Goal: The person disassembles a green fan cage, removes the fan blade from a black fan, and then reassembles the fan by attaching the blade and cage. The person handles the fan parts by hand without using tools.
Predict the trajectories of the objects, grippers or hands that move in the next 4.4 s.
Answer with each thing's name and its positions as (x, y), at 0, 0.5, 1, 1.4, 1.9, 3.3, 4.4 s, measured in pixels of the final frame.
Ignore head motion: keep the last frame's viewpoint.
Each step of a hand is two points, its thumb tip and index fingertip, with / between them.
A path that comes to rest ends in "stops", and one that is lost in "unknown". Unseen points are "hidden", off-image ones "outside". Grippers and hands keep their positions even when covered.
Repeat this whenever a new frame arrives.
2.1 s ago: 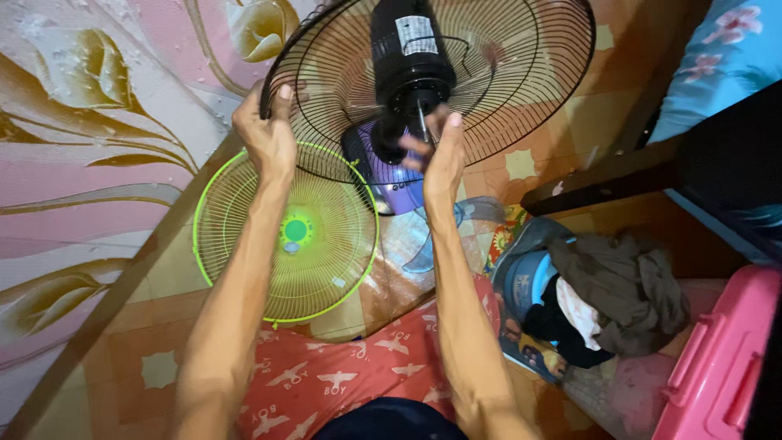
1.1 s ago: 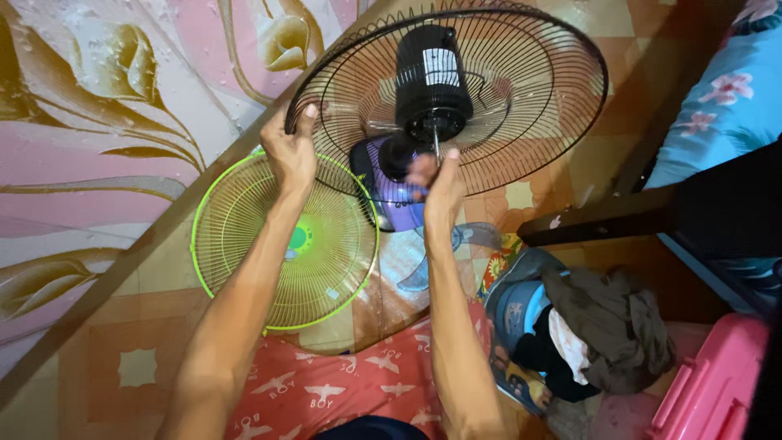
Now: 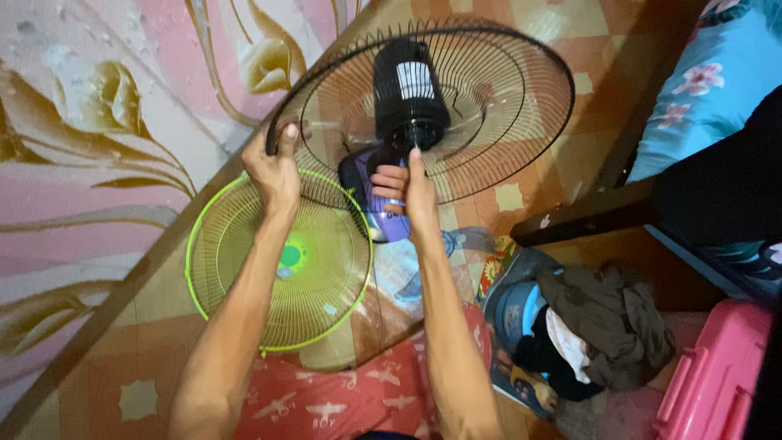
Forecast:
translucent blue fan blade: (447, 246) (447, 246) (447, 246) (447, 246) (447, 246) (450, 236) (225, 316)
small white blade cap nut: (283, 273) (283, 273) (283, 273) (283, 273) (283, 273) (283, 273) (322, 292)
left hand: (293, 125)/(285, 109) (295, 127)/(291, 122) (291, 132)/(292, 134) (291, 131)/(280, 121) (293, 131)/(288, 123) (388, 309)/(389, 308) (251, 303)/(249, 311)
right hand: (416, 155)/(383, 173) (415, 132)/(436, 139) (434, 135)/(405, 149) (411, 134)/(427, 153) (419, 127)/(430, 157) (429, 249)/(464, 228) (310, 289)/(306, 281)

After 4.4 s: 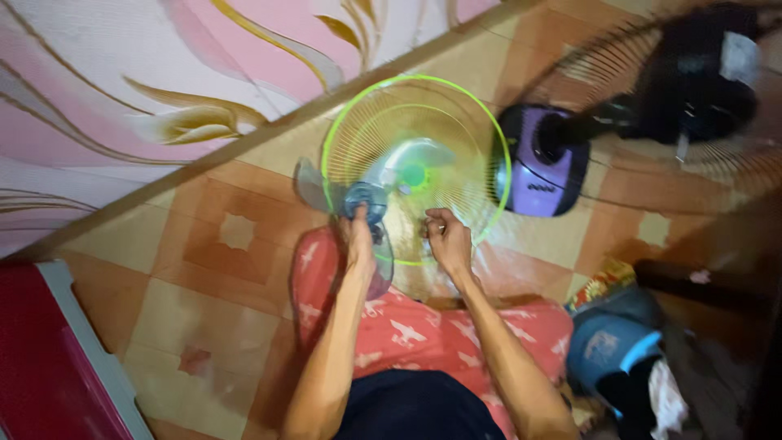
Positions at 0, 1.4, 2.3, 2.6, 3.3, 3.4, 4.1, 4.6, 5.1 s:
translucent blue fan blade: (364, 203) (516, 343) (675, 199) (683, 186) (680, 174) (676, 172) (672, 124) (663, 138) (663, 138)
small white blade cap nut: (437, 227) hidden (623, 239) (630, 232) (655, 225) hidden hidden hidden (621, 202)
left hand: (362, 203)/(351, 209) (493, 309)/(497, 271) (643, 136)/(648, 140) (662, 147)/(653, 152) (652, 141)/(646, 143) (624, 125)/(626, 127) (642, 138)/(626, 107) (609, 196)/(610, 183) (627, 214)/(644, 190)
right hand: (433, 219)/(429, 209) (526, 305)/(504, 284) (650, 216)/(642, 202) (666, 204)/(653, 187) (668, 189)/(655, 189) (675, 186)/(659, 193) (677, 129)/(657, 153) (640, 218)/(625, 198) (634, 217)/(606, 210)

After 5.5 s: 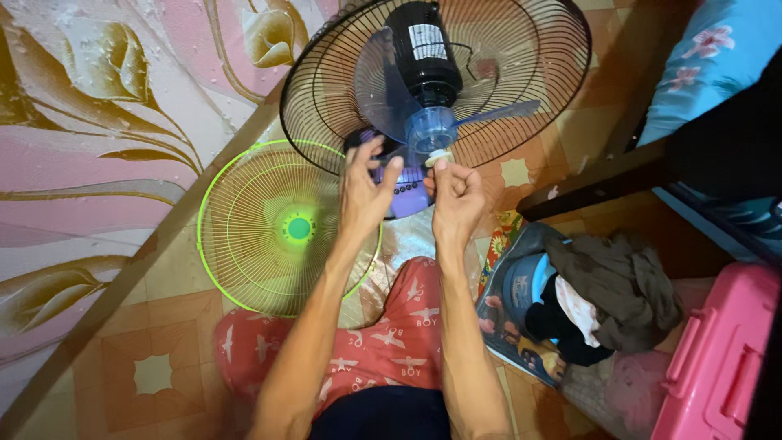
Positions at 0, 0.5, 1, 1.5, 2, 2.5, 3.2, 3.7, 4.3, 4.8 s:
left hand: (397, 162)/(380, 138) (415, 127)/(411, 105) (416, 122)/(417, 103) (414, 131)/(415, 115) (417, 129)/(416, 121) (418, 129)/(417, 123) (418, 128)/(417, 121) stops
right hand: (443, 162)/(443, 166) (430, 149)/(441, 152) (440, 146)/(436, 158) (446, 143)/(425, 162) (438, 144)/(431, 162) (449, 148)/(429, 162) (433, 151)/(439, 157) (439, 149)/(447, 150) stops

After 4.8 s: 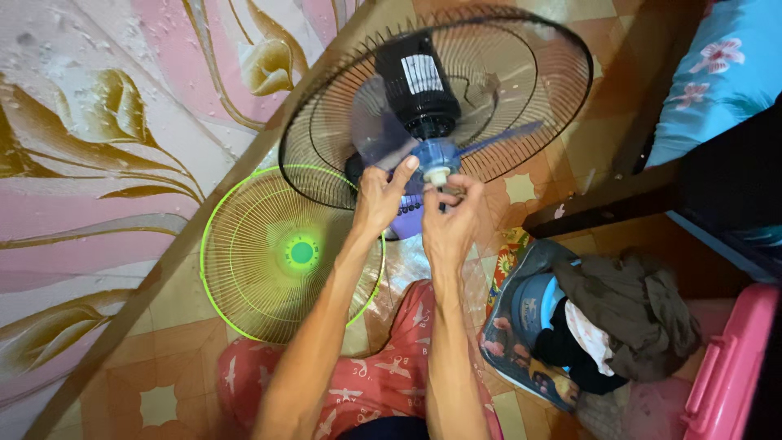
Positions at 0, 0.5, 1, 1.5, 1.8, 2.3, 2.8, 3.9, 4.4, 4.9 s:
left hand: (414, 159)/(413, 145) (416, 162)/(415, 151) (413, 163)/(412, 155) (409, 163)/(408, 151) (407, 163)/(408, 153) (409, 165)/(410, 153) (407, 165)/(407, 153) (431, 173)/(428, 147) (430, 170)/(431, 156) (428, 167)/(433, 159)
right hand: (433, 184)/(450, 182) (444, 180)/(432, 194) (448, 174)/(453, 185) (431, 184)/(439, 186) (430, 187)/(430, 186) (456, 179)/(470, 183) (451, 181)/(432, 196) (452, 170)/(437, 180) (454, 165)/(435, 180) (439, 175)/(434, 190)

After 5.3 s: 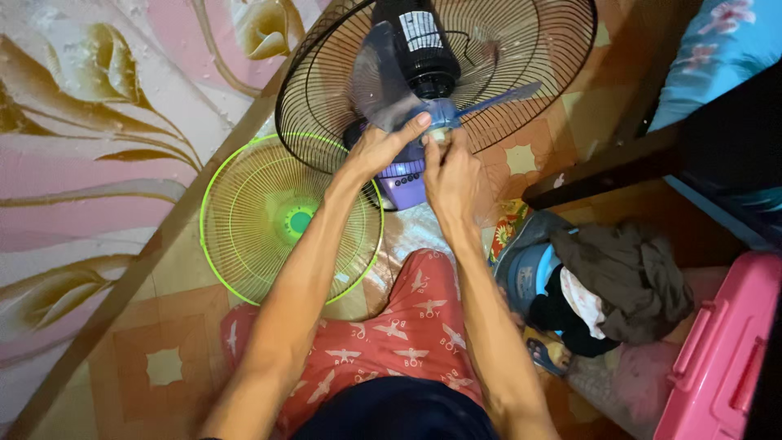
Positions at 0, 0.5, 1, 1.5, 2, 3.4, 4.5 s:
green front fan cage: (293, 221) (293, 221) (293, 221) (293, 221) (299, 214) (316, 308) (443, 287)
left hand: (425, 118)/(426, 107) (445, 118)/(442, 106) (450, 117)/(438, 128) (378, 190)/(367, 162) (286, 282)/(284, 275) (236, 325)/(215, 336) (301, 251)/(263, 215)
right hand: (429, 135)/(442, 142) (458, 124)/(429, 143) (444, 130)/(438, 148) (394, 205)/(401, 212) (369, 252)/(367, 257) (426, 246)/(411, 241) (587, 259)/(564, 278)

